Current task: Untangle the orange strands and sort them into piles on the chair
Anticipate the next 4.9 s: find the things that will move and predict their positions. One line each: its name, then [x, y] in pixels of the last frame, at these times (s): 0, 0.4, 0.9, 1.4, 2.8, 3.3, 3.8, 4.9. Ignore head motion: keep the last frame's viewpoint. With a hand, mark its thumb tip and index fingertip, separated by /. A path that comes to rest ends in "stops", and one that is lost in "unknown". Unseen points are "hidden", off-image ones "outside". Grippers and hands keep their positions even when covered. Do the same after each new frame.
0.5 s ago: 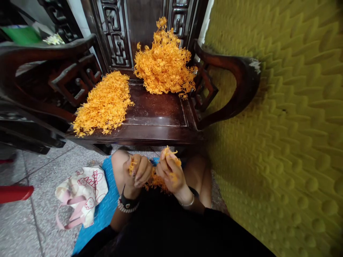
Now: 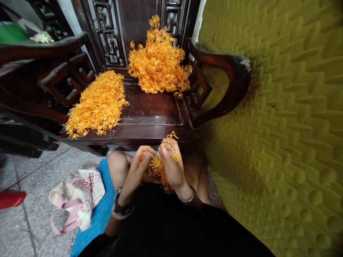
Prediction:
tangled orange branching sprig: [160, 170] [167, 173] [161, 170] [167, 156] [162, 154] [157, 173] [186, 158] [183, 152]
left hand: [150, 155]/[153, 153] [162, 167]/[156, 174] [149, 156]/[152, 165] unknown
right hand: [164, 147]/[165, 143] [165, 141]/[164, 151] [174, 137]/[173, 150] [212, 127]/[196, 140] [162, 136]/[163, 134] [185, 137]/[182, 135] [208, 129]/[208, 126] [211, 130]/[211, 127]

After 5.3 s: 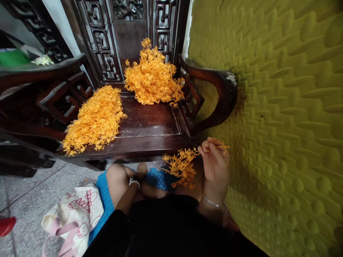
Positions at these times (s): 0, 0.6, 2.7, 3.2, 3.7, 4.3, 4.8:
tangled orange branching sprig: [182, 166] [182, 164] [147, 197] [153, 184] [157, 174] [164, 178] [160, 181]
small orange floret: hidden [142, 137] [144, 124] stops
left hand: [155, 160]/[153, 164] [144, 140]/[145, 136] [110, 189]/[122, 184] unknown

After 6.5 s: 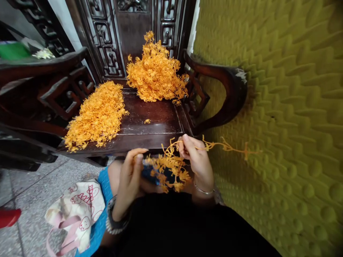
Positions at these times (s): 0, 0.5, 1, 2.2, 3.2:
tangled orange branching sprig: [171, 168] [171, 180] [170, 168] [176, 178] [189, 174]
small clump of orange florets: hidden hidden [134, 176] [132, 165] [109, 184]
right hand: [184, 135]/[181, 152] [206, 143]/[203, 166] [196, 127]/[191, 148] [212, 135]/[203, 158] [272, 133]/[246, 157]

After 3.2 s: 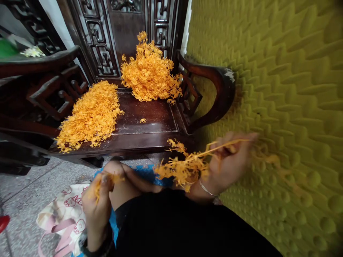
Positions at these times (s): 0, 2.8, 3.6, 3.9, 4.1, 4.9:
tangled orange branching sprig: [183, 168] [203, 167] [198, 167] [180, 164] [174, 165] [168, 184]
small clump of orange florets: [105, 181] hidden [146, 123] stops
right hand: [258, 125]/[235, 148] [274, 139]/[254, 163] [256, 137]/[240, 160] [217, 129]/[206, 147] [211, 129]/[203, 147] [206, 134]/[200, 146]

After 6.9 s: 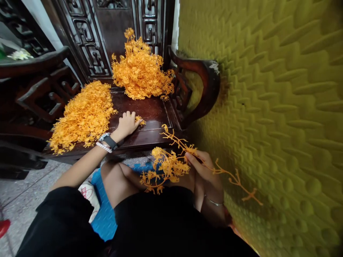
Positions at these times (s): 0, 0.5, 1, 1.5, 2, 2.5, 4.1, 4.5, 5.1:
tangled orange branching sprig: [168, 166] [162, 167] [179, 172] [152, 193] [180, 186] [169, 161] hidden [106, 163] [131, 161]
left hand: [143, 119]/[136, 115] [157, 146]/[150, 149] [103, 145]/[112, 144] [149, 166]/[140, 174] [103, 156]/[99, 167] [134, 119]/[130, 118] unknown
right hand: [185, 153]/[187, 163] [173, 156]/[182, 165] [183, 159]/[186, 166] [161, 177]/[170, 183] [193, 157]/[194, 166] [188, 147]/[188, 157] unknown

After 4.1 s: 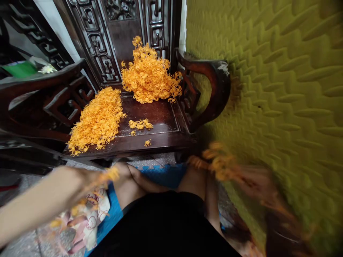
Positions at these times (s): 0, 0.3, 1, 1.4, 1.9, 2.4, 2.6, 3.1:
tangled orange branching sprig: hidden [112, 168] [137, 167] [144, 163] [146, 166] [149, 171] [158, 172] [163, 186]

